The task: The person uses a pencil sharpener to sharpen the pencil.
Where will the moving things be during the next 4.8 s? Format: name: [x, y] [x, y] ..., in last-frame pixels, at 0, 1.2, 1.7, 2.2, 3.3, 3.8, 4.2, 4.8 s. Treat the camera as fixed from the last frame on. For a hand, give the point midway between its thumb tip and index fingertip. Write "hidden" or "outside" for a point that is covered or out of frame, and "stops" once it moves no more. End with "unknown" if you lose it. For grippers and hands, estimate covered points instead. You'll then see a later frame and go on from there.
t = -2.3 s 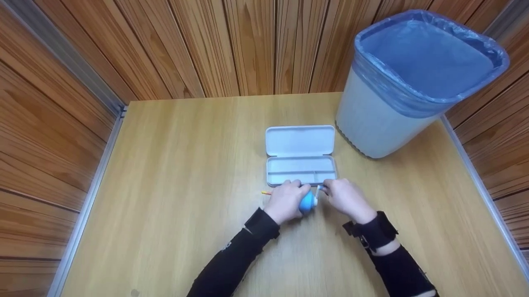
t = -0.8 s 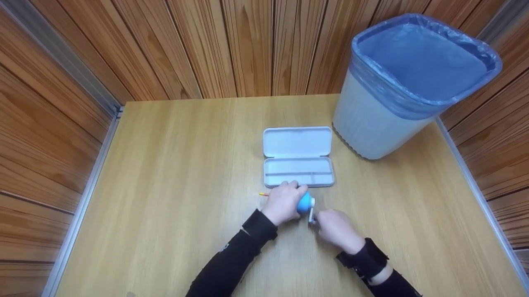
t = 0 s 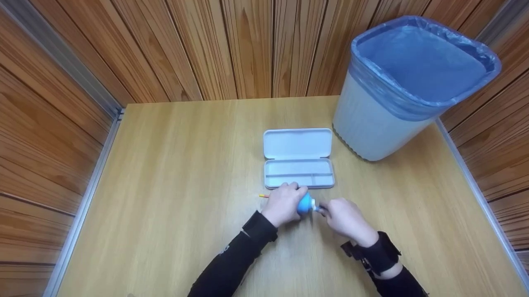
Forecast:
right hand: [324, 213] [323, 210] [324, 226] [323, 223] [324, 190] [322, 200] [323, 214] [321, 224]

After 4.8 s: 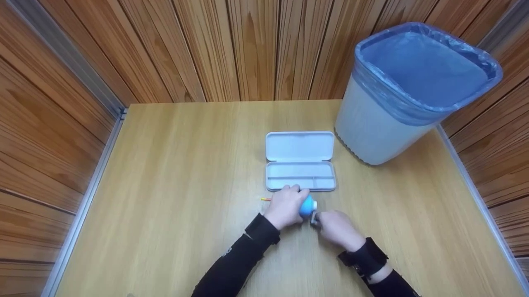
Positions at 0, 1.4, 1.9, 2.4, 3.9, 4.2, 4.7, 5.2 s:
right hand: [323, 227] [325, 193] [324, 202] [321, 218] [327, 202] [326, 194] [325, 196] [323, 210]

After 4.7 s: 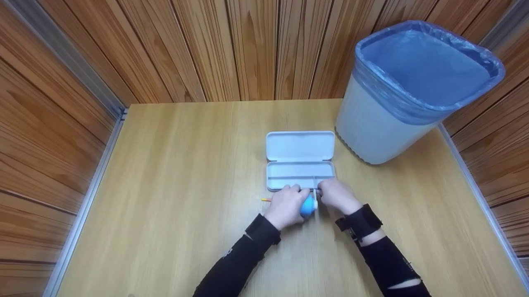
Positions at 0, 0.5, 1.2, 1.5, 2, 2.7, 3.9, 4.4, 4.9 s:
right hand: [326, 196] [324, 210] [327, 229] [327, 222] [327, 204] [324, 194] [327, 228] [327, 214] [327, 198]

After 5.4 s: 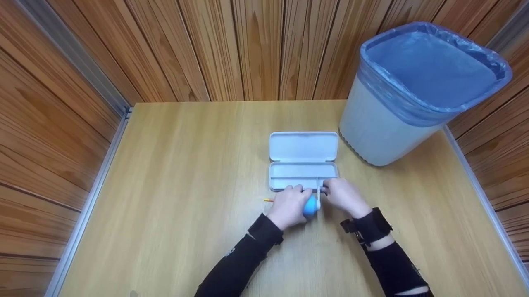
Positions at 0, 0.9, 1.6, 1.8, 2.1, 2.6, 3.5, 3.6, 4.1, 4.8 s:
right hand: [328, 192] [328, 215] [329, 229] [329, 225] [331, 213] [330, 195] [328, 194] [328, 195] [327, 204] [327, 223]

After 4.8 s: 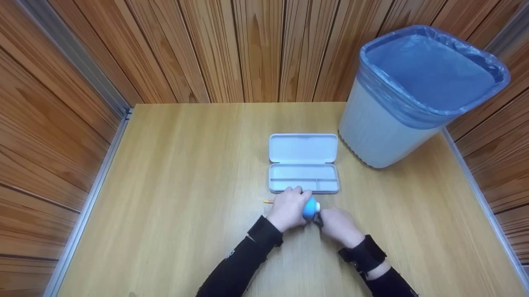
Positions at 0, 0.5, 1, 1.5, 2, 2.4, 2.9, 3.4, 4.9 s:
right hand: [326, 224] [329, 231] [330, 222] [330, 204] [329, 197] [327, 196] [328, 214] [326, 224] [331, 212]

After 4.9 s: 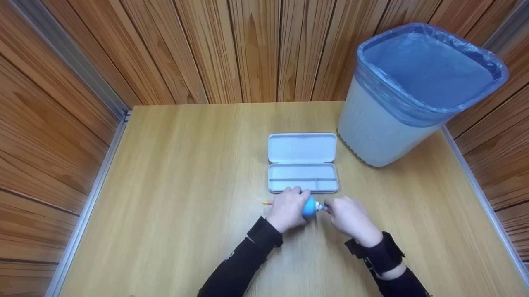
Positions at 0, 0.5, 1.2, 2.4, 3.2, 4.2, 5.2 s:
blue hand-crank pencil sharpener: [308, 207] [309, 208] [309, 207] [309, 206] [293, 207] stops
red-orange pencil: [269, 203] [269, 203] [269, 203] [269, 203] [278, 203] [241, 195] [296, 169]
left hand: [310, 209] [311, 209] [311, 209] [316, 204] [275, 205] [234, 200] [287, 167]
right hand: [331, 211] [329, 199] [326, 199] [325, 219] [288, 206] stops

